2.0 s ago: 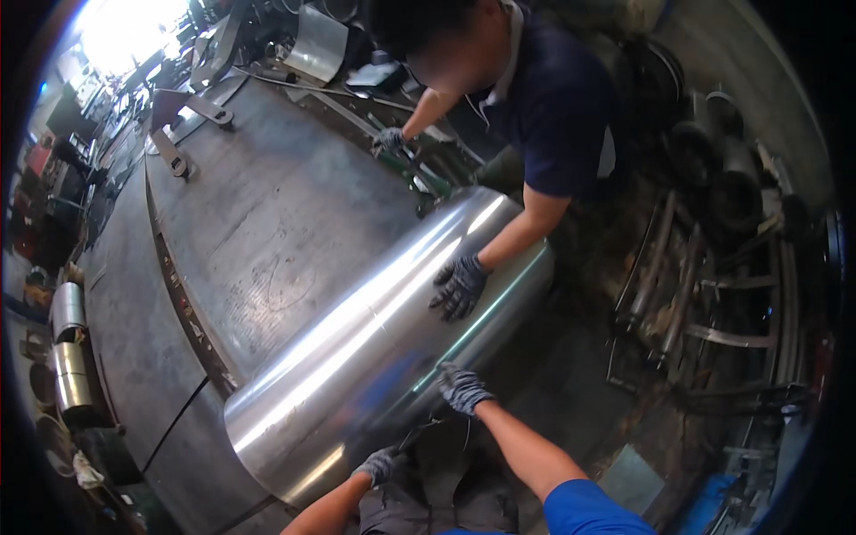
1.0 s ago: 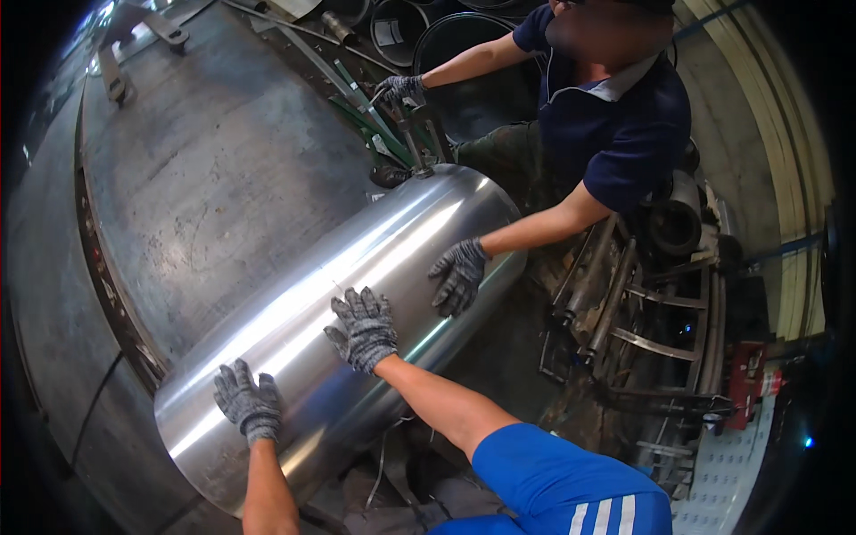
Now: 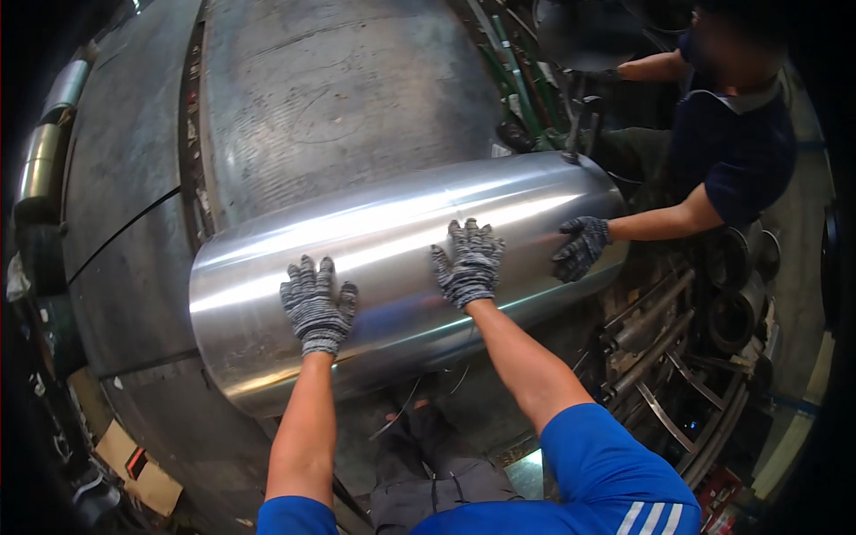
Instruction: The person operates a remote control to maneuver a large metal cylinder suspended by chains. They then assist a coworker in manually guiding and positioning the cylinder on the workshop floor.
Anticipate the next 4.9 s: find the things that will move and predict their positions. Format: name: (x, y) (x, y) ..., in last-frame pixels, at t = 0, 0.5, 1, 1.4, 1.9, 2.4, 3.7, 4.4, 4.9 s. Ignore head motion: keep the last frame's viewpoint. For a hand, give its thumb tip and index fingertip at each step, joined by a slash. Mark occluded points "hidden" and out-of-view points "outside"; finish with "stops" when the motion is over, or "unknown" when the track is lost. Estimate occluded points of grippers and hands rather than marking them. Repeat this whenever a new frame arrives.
thin binding wire: (455, 207) (455, 207) (455, 207) (455, 207) (455, 207) (455, 207) (466, 257) (466, 266) (464, 252)

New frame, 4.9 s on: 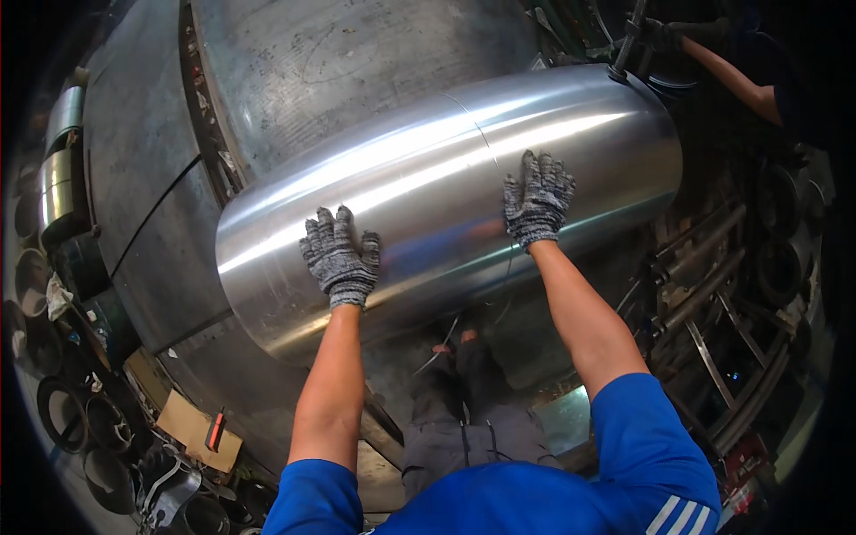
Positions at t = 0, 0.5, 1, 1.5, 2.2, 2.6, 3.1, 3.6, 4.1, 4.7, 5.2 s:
large shiny sheet metal coil: (448, 207) (440, 195) (433, 194) (435, 191) (459, 212) (469, 240) (468, 243) (467, 241) stops
left hand: (368, 235)/(342, 210) (374, 238)/(346, 213) (402, 313)/(374, 291) (409, 448)/(401, 444) (378, 447)/(372, 438) (393, 440)/(388, 431) (381, 430)/(374, 419) (393, 436)/(387, 426) (384, 446)/(374, 436) (397, 428)/(395, 419) (387, 431)/(385, 422)
right hand: (511, 180)/(533, 152) (515, 184)/(534, 158) (513, 181)/(532, 157) (507, 197)/(523, 166) (507, 236)/(527, 193) (522, 269)/(543, 231) (540, 277)/(554, 244) (543, 295)/(547, 282) (537, 356)/(534, 348) (528, 362)/(534, 342) (554, 354)/(539, 350)

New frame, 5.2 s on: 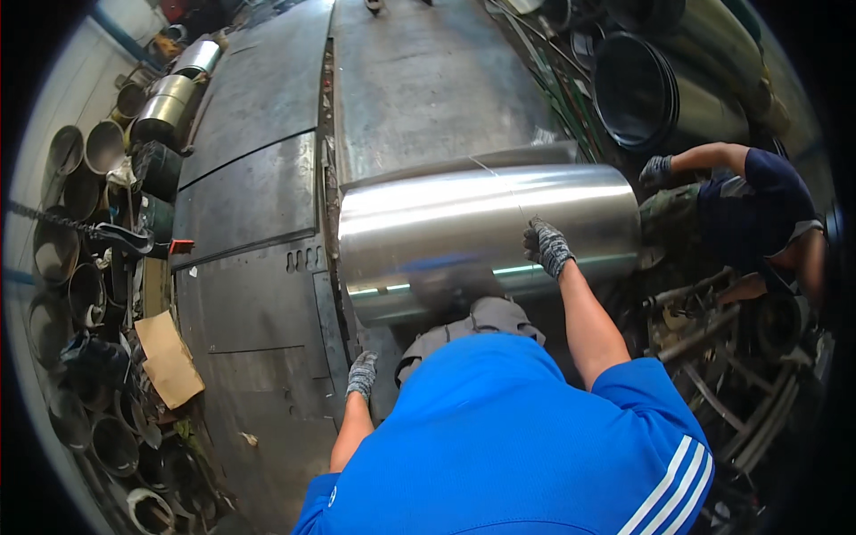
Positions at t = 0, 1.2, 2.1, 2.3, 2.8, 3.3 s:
left hand: (372, 355)/(372, 354) (381, 329)/(380, 328) (527, 310)/(546, 283) (449, 297)/(445, 269) (371, 383)/(366, 379) (572, 233)/(570, 200)
right hand: (536, 219)/(526, 231) (572, 305)/(553, 312) (594, 163)/(565, 142) (596, 179)/(573, 174) (559, 333)/(553, 346) (598, 329)/(588, 337)

